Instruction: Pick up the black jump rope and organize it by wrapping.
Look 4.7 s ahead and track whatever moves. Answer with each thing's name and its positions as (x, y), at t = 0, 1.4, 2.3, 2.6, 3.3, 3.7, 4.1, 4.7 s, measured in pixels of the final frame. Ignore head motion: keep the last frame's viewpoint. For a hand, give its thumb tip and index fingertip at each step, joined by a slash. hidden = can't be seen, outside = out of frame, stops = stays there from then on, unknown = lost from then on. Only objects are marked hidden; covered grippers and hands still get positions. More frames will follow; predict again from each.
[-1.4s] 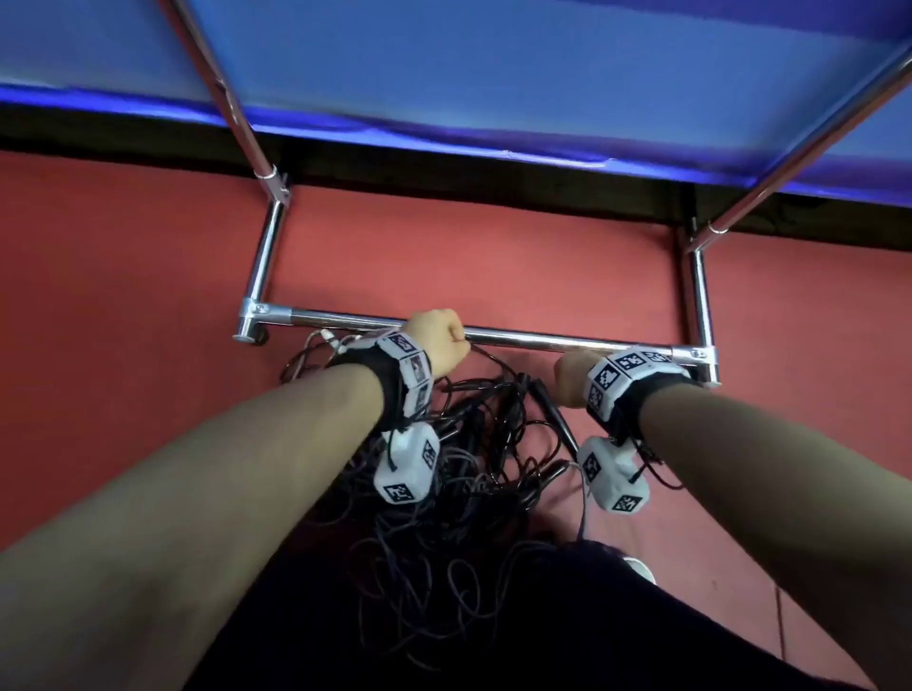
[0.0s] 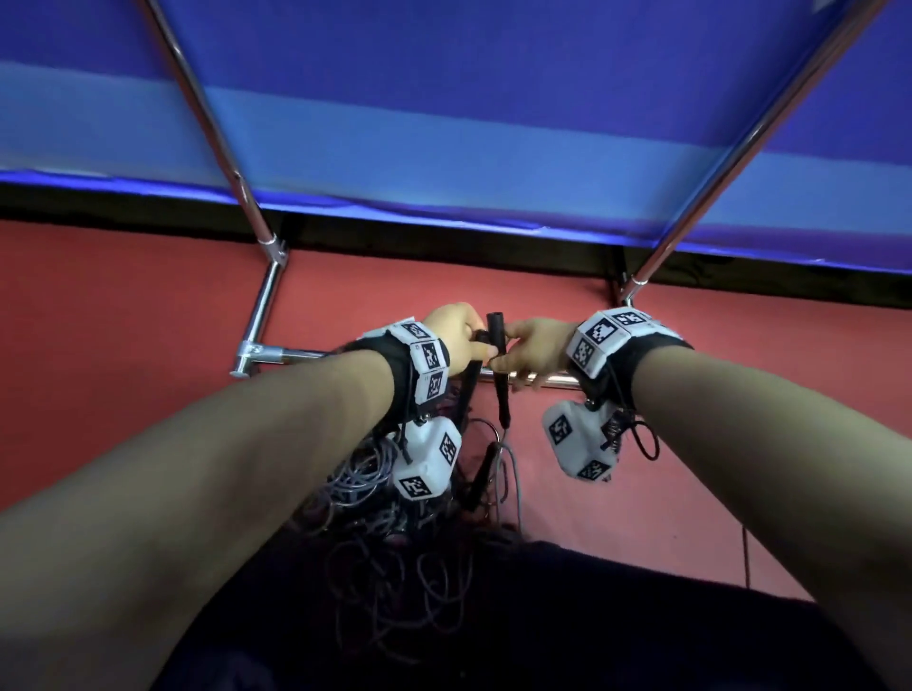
black jump rope: (489, 368) (477, 417) (441, 394) (395, 353) (364, 289) (396, 332) (401, 273) (451, 223)
left hand: (497, 347)/(482, 334) (444, 456)/(440, 456) (441, 368)/(437, 371) (369, 284)/(373, 297) (389, 317)/(395, 341) (369, 183)/(381, 223) (312, 119)/(358, 157) (430, 335)/(429, 319)
right hand: (489, 366)/(490, 359) (488, 439)/(501, 411) (411, 449)/(418, 434) (405, 373)/(407, 397) (457, 3)/(430, 20) (433, 386)/(390, 341) (387, 335)/(400, 333) (410, 202)/(417, 210)

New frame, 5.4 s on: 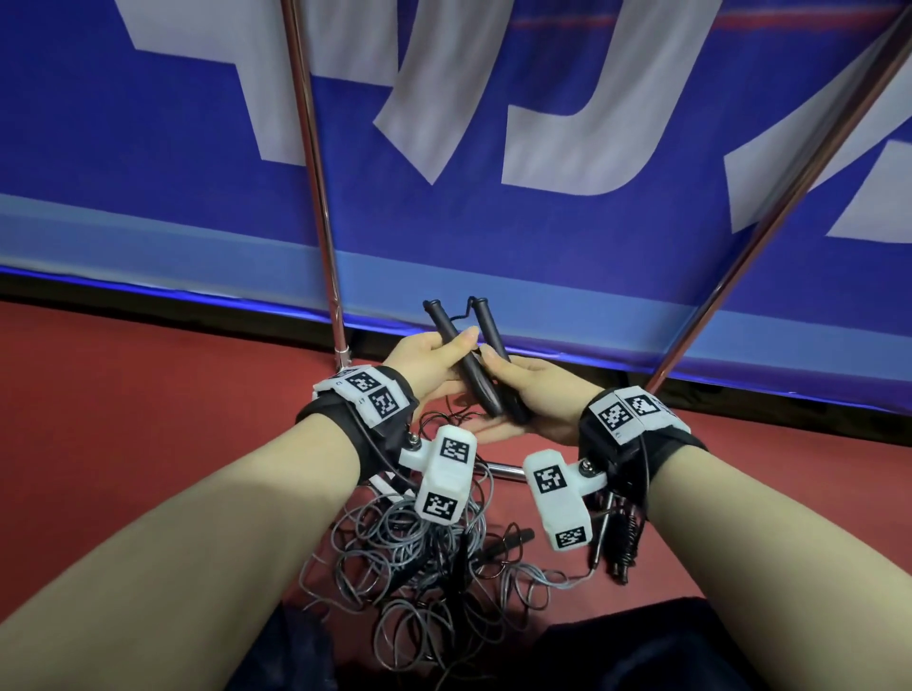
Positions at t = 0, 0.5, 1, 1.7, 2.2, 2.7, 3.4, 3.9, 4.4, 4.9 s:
black jump rope: (479, 359) (482, 368) (469, 362) (467, 409) (481, 376) (483, 383) (488, 361) (531, 299) (514, 344) (492, 390)
left hand: (478, 331)/(478, 352) (498, 341)/(493, 365) (491, 348)/(499, 372) (492, 428)/(487, 427) (478, 329)/(465, 363) (493, 337)/(474, 369) (460, 310)/(482, 349) (526, 432)/(524, 438) (482, 378)/(466, 425) (499, 324)/(483, 386)
right hand: (472, 349)/(450, 376) (461, 393)/(463, 398) (455, 398)/(449, 403) (484, 400)/(471, 379) (497, 394)/(502, 372) (492, 401)/(482, 375) (506, 386)/(502, 378) (485, 312)/(523, 305) (500, 375)/(515, 362) (467, 433)/(509, 397)

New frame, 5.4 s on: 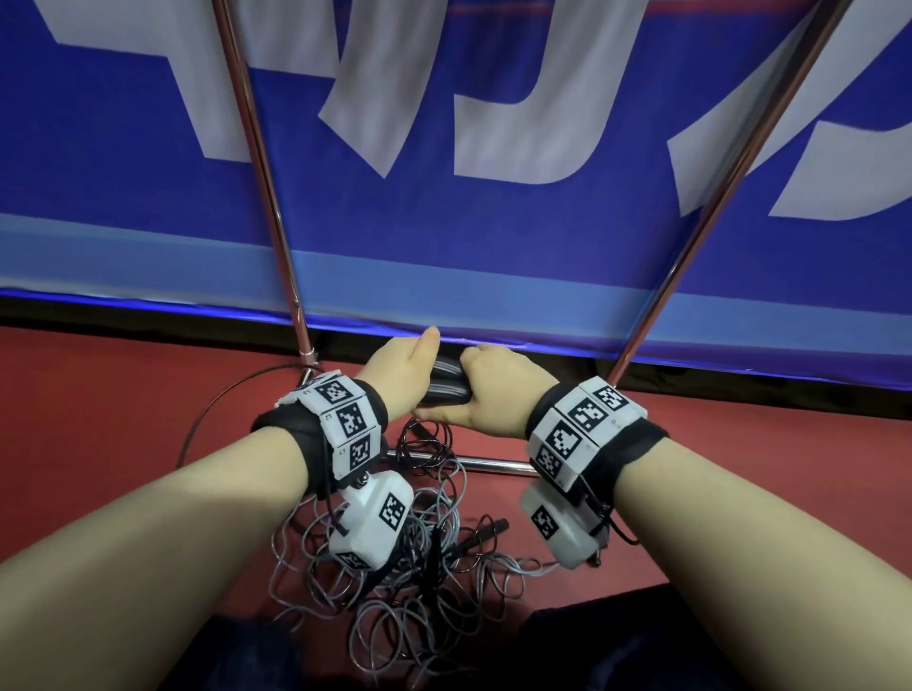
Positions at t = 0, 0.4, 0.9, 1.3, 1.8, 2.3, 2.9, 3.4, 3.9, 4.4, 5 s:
black jump rope: (449, 380) (463, 389) (460, 396) (463, 395) (464, 383) (484, 354) (480, 348) (481, 364) (500, 346) (440, 450) (484, 367)
left hand: (434, 323)/(430, 373) (450, 324)/(437, 366) (468, 347)/(438, 394) (484, 375)/(437, 402) (469, 400)/(422, 388) (457, 350)/(450, 364) (462, 397)/(446, 410) (442, 327)/(435, 370) (472, 388)/(471, 419) (430, 415)/(422, 426) (470, 377)/(460, 404)
right hand: (414, 412)/(462, 384) (453, 432)/(469, 411) (476, 420)/(481, 406) (483, 413)/(493, 400) (492, 405)/(502, 401) (467, 383)/(502, 386) (479, 394)/(496, 385) (506, 395)/(517, 385) (507, 390)/(520, 383) (475, 478)/(480, 470) (490, 427)/(498, 422)

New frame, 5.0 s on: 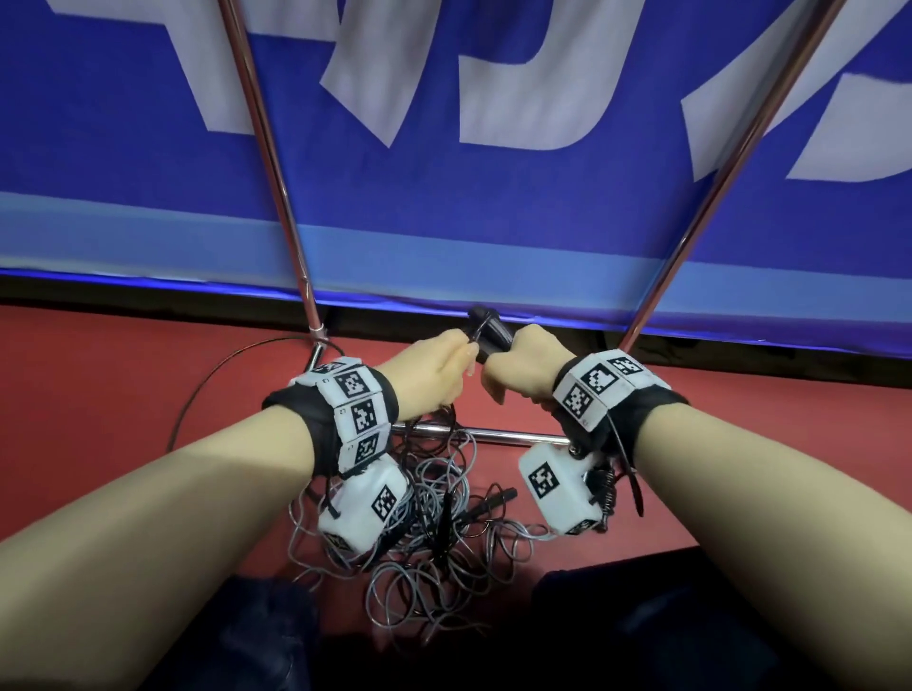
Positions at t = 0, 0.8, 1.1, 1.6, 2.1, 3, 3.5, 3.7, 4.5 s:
black jump rope: (492, 335) (447, 435) (460, 422) (476, 352) (490, 321) (459, 422) (482, 358) (486, 334) (465, 303)
left hand: (478, 345)/(469, 372) (425, 401)/(426, 407) (441, 390)/(422, 397) (470, 348)/(457, 379) (474, 355)/(453, 391) (446, 382)/(432, 392) (484, 373)/(462, 382) (486, 345)/(468, 378) (514, 309)/(490, 320)
right hand: (498, 395)/(506, 389) (497, 454)/(498, 454) (476, 439)/(493, 429) (497, 392)/(500, 391) (508, 387)/(520, 369) (488, 439)/(499, 440) (494, 400)/(503, 404) (508, 394)/(508, 389) (489, 385)/(491, 338)

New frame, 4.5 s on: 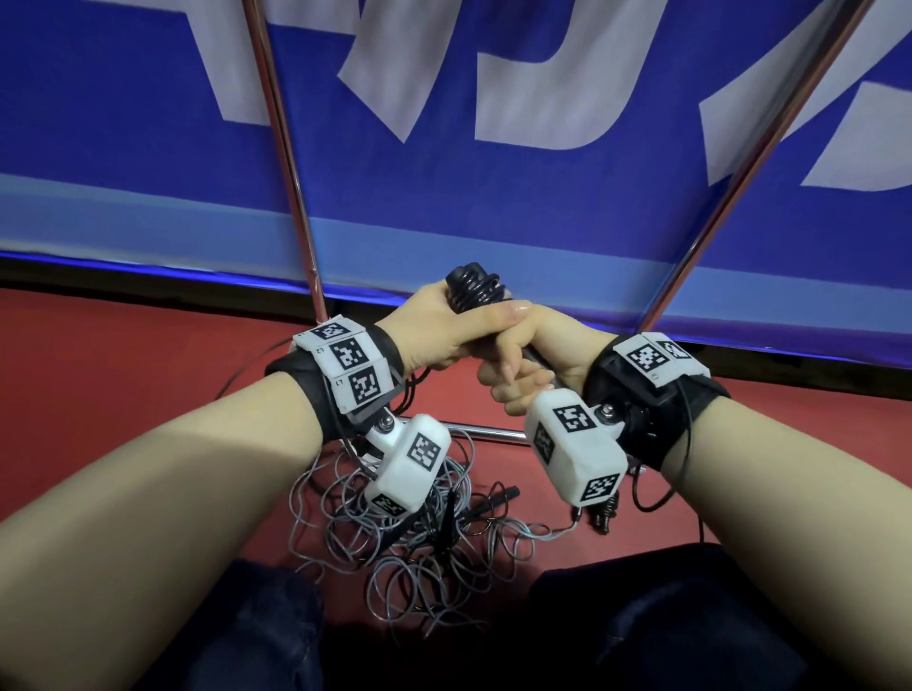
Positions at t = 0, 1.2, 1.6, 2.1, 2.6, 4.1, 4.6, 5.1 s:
black jump rope: (480, 299) (447, 297) (441, 297) (475, 289) (484, 278) (500, 321) (495, 294) (482, 334)
left hand: (530, 306)/(504, 317) (479, 268)/(437, 312) (471, 269)/(434, 317) (490, 279)/(450, 344) (467, 333)/(456, 375) (495, 360)/(467, 375) (482, 352)/(458, 399) (461, 368)/(460, 353)
right hand: (503, 382)/(504, 335) (476, 317)/(491, 307) (488, 313)/(488, 307) (501, 335)/(503, 333) (494, 348)/(503, 341) (526, 354)/(527, 359) (514, 369)/(529, 365) (532, 429)/(559, 408)

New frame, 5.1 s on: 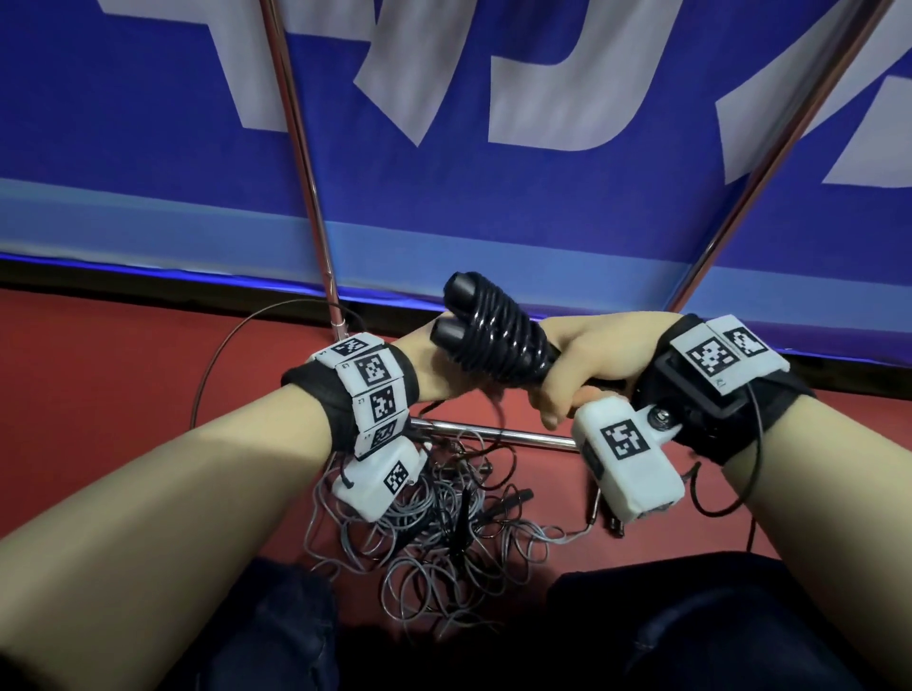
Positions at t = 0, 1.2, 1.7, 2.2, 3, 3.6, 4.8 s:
black jump rope: (497, 335) (546, 304) (483, 325) (469, 461) (497, 359) (504, 294) (502, 333)
left hand: (476, 368)/(475, 354) (511, 365)/(489, 392) (465, 356)/(463, 389) (476, 399)/(487, 404) (518, 366)/(492, 367) (503, 289)/(497, 325) (479, 356)/(475, 351)
right hand: (548, 429)/(576, 409) (549, 370)/(558, 358) (516, 410)/(546, 414) (533, 475)/(532, 474) (507, 295)/(522, 352) (495, 349)/(471, 280) (503, 357)/(525, 341)

